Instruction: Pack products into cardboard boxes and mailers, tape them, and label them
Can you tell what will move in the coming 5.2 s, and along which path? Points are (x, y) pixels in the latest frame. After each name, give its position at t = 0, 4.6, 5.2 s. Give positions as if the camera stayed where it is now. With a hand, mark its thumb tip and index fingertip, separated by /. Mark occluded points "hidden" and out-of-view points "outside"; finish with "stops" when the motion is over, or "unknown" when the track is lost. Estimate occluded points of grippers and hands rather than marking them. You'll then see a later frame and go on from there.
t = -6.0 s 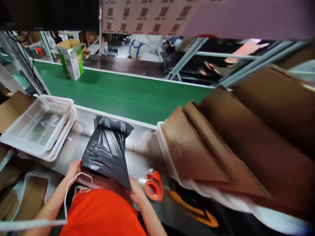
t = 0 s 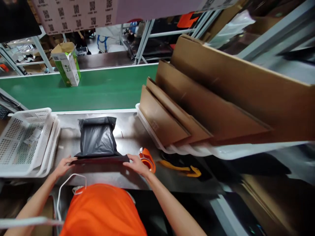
black plastic mailer bag: (98, 140) (98, 155) (93, 157)
orange tape dispenser: (147, 161) (107, 126) (112, 141)
left hand: (75, 164)/(78, 163) (104, 117)/(102, 120) unknown
right hand: (123, 161)/(125, 162) (112, 126)/(107, 118) (114, 136)/(110, 137)

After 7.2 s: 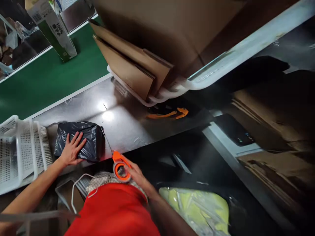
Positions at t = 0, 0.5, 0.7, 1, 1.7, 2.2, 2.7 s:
black plastic mailer bag: (80, 141) (85, 130) (84, 133) (84, 130) (76, 127) (77, 135) (78, 139)
orange tape dispenser: hidden (103, 119) (100, 116) (107, 126) (132, 158) (99, 152) (132, 146)
left hand: (86, 160)/(86, 140) (94, 137)/(93, 130) (101, 172)/(102, 174) (102, 151)/(104, 142) (89, 108)/(82, 112) (81, 110)/(77, 117) (59, 139)/(64, 140)

